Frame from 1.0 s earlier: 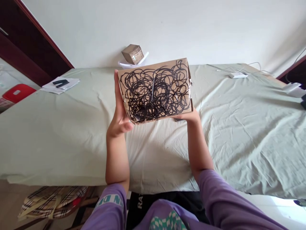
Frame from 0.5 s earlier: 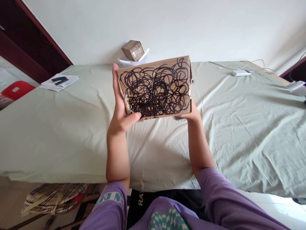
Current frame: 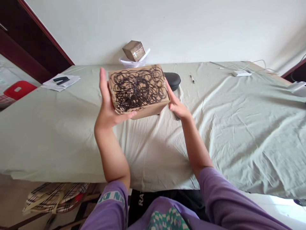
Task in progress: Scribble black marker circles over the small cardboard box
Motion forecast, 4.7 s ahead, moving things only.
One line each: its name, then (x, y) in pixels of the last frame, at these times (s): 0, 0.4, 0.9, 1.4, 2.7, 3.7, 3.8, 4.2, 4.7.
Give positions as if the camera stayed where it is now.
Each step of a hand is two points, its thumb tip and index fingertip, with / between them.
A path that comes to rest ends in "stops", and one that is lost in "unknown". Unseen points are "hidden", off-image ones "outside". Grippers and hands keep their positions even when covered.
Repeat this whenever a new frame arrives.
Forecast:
scribbled cardboard box: (139, 92) (126, 88) (124, 87) (130, 90) (153, 116) (143, 113) (142, 113) (138, 112) (139, 108)
black marker: hidden (157, 109) (164, 99) hidden (175, 108) (182, 95) (178, 97) (160, 111) (158, 115)
black marker cap: hidden hidden hidden (159, 111) (159, 111) (159, 111) (159, 111) (156, 108) (144, 108)
left hand: (139, 117)/(105, 65) (129, 118)/(95, 67) (123, 122)/(85, 69) (130, 123)/(96, 71) (152, 135)/(131, 108) unknown

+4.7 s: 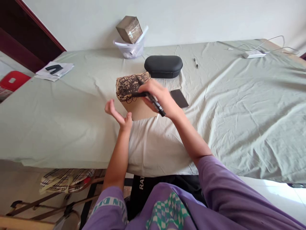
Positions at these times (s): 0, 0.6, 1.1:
black marker: (155, 103) (153, 99) (149, 101)
black marker cap: (138, 95) (123, 107) (135, 110)
left hand: (132, 115)/(114, 100) (117, 110)/(119, 107) (135, 115)/(133, 112)
right hand: (143, 95)/(138, 95) (141, 97)/(137, 97) (135, 101)/(138, 105)

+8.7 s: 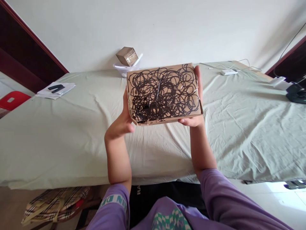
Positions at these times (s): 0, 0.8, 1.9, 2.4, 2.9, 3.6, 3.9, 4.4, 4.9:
scribbled cardboard box: (164, 94) (160, 97) (134, 106) (136, 108) (136, 108) (137, 108) (137, 108) (136, 109) (143, 114)
black marker: hidden hidden (153, 117) (153, 117) (153, 117) (159, 112) (158, 111) (164, 97) (151, 118)
left hand: (134, 127)/(139, 89) (150, 115)/(137, 80) (133, 118)/(118, 88) (133, 118)/(118, 90) (133, 118)/(118, 90) (136, 115)/(119, 91) (136, 115)/(120, 91) (134, 114)/(119, 91) (131, 101)/(128, 93)
right hand: (178, 126)/(197, 71) (174, 126)/(188, 75) (162, 114)/(167, 110) (163, 113)/(167, 108) (168, 120)/(176, 106) (158, 113)/(158, 112) (157, 110)/(157, 113) (163, 100)/(162, 102) (142, 112)/(141, 112)

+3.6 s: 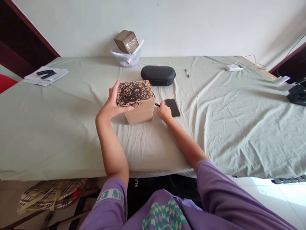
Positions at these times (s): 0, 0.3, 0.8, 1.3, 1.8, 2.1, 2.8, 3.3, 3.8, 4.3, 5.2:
scribbled cardboard box: (137, 101) (137, 101) (135, 102) (142, 108) (151, 105) (151, 105) (133, 97) (137, 102) (138, 103) (135, 104) (135, 104)
black marker: (159, 106) (159, 105) (167, 91) (152, 113) (157, 110) (161, 109) (161, 101) (162, 98) (162, 95) (169, 95) (169, 94)
black marker cap: hidden hidden (157, 109) (157, 109) (157, 109) (157, 109) (157, 109) (156, 106) (153, 101) (146, 89) (140, 99)
left hand: (135, 109)/(118, 80) (135, 109)/(118, 80) (133, 108)/(117, 81) (131, 93)/(128, 83) (141, 95)/(136, 88) (141, 100)/(137, 89) (128, 104)/(111, 80) (126, 110)/(117, 84) (127, 111)/(120, 85) (148, 99)/(142, 87) (147, 100)/(152, 93)
right hand: (159, 107)/(159, 107) (157, 104)/(158, 107) (165, 93)/(163, 96) (143, 106)/(142, 106) (147, 103)/(146, 105) (152, 100)/(150, 104) (157, 98)/(157, 97) (153, 100)/(151, 95) (157, 90)/(160, 89) (149, 88)/(162, 85) (156, 89)/(157, 94)

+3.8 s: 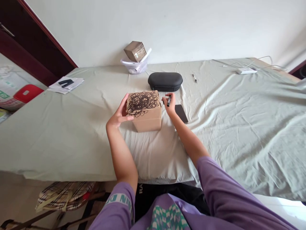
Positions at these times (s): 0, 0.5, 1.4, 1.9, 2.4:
black marker: (169, 101) (179, 112) (173, 109) (178, 109) (165, 106)
black marker cap: (160, 110) (154, 101) (147, 109) (159, 105) hidden
left hand: (135, 118)/(129, 93) (155, 108)/(149, 97) (154, 110)/(160, 102) (159, 110)/(156, 89) (129, 113)/(116, 92)
right hand: (163, 96)/(167, 95) (157, 100)/(169, 95) (164, 100)/(164, 104) (166, 95)/(165, 99) (165, 112)/(163, 106)

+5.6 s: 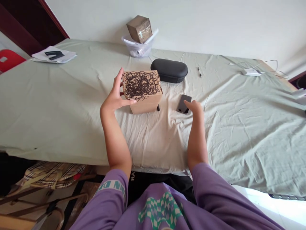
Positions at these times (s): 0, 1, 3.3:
scribbled cardboard box: (143, 91) (162, 82) (131, 23)
dark smartphone: (184, 104) (183, 111) hidden
left hand: (136, 105)/(122, 69) (136, 117)/(111, 58) (123, 84)/(120, 57)
right hand: (184, 101)/(189, 101) (176, 107)/(214, 47) (170, 105)/(191, 59)

